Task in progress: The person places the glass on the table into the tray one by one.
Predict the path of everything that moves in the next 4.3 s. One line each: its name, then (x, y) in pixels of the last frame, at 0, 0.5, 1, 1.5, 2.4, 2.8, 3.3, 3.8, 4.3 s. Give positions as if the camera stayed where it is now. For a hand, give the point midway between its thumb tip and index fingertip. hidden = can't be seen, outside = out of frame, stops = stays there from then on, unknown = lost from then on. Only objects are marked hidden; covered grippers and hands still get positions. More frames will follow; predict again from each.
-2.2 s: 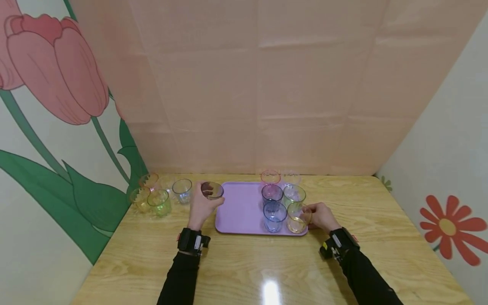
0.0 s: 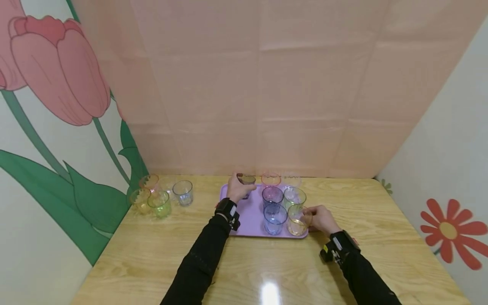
left hand: (262, 180) (265, 182) (265, 183) (265, 183) (262, 185) (262, 185) (262, 186) (259, 185) (244, 185)

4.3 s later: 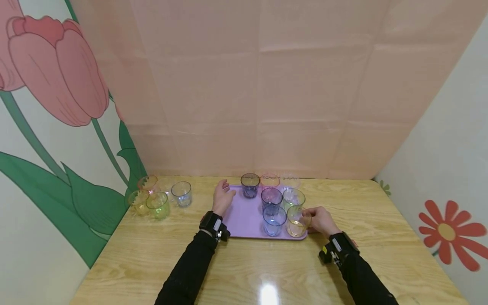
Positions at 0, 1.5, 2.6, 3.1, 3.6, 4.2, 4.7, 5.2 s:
light blue glass: (182, 194) (182, 192) (189, 191) (191, 189) (203, 187) (221, 188) (237, 192) (247, 197)
left hand: (243, 186) (196, 191) (202, 187) (206, 186) (219, 181) (239, 184) (256, 188) (264, 196)

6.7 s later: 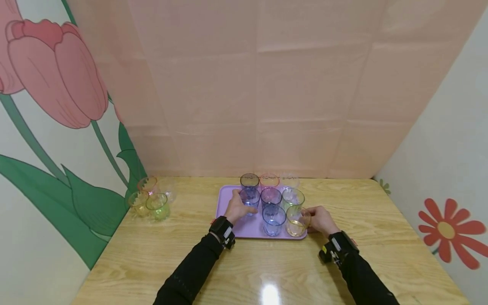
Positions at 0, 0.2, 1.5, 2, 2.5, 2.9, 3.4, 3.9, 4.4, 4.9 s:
left hand: (262, 201) (262, 200) (230, 199) (204, 192) (184, 192) (175, 196) (171, 198) (172, 199) stops

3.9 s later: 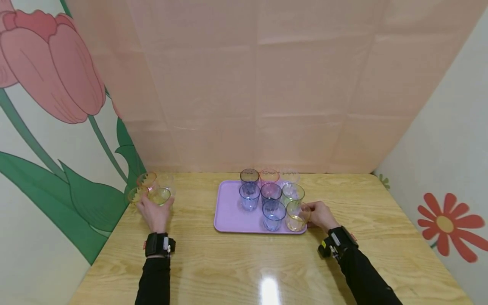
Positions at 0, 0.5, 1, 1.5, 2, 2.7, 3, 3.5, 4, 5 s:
green glass: (160, 201) (163, 201) (163, 201) (170, 198) (172, 196) (187, 195) (196, 196) (215, 198) (226, 203) (240, 209)
left hand: (172, 195) (173, 199) (175, 198) (180, 194) (187, 189) (203, 188) (213, 190) (232, 193) (243, 197) (256, 206)

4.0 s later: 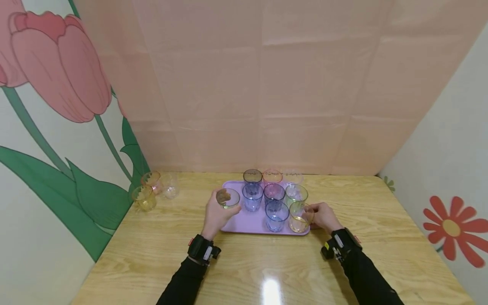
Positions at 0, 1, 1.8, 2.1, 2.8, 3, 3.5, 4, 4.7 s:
green glass: (229, 203) (243, 209) (251, 214) stops
left hand: (246, 198) (259, 206) (266, 212) (267, 213) (268, 213) (268, 214) (253, 213) (232, 200) (197, 187)

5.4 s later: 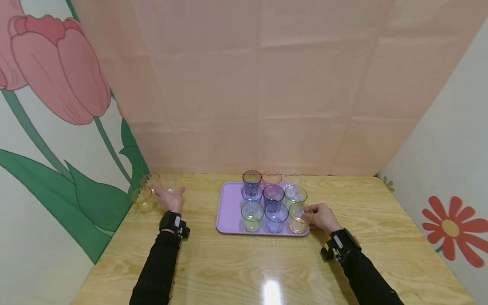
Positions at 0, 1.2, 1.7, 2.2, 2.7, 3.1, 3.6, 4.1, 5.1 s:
clear glass: (170, 186) (170, 185) (171, 184) (178, 184) (195, 183) (207, 181) (222, 181) (231, 182) (233, 183)
left hand: (184, 186) (182, 185) (185, 184) (194, 181) (212, 178) (225, 176) (240, 178) (246, 181) (248, 180)

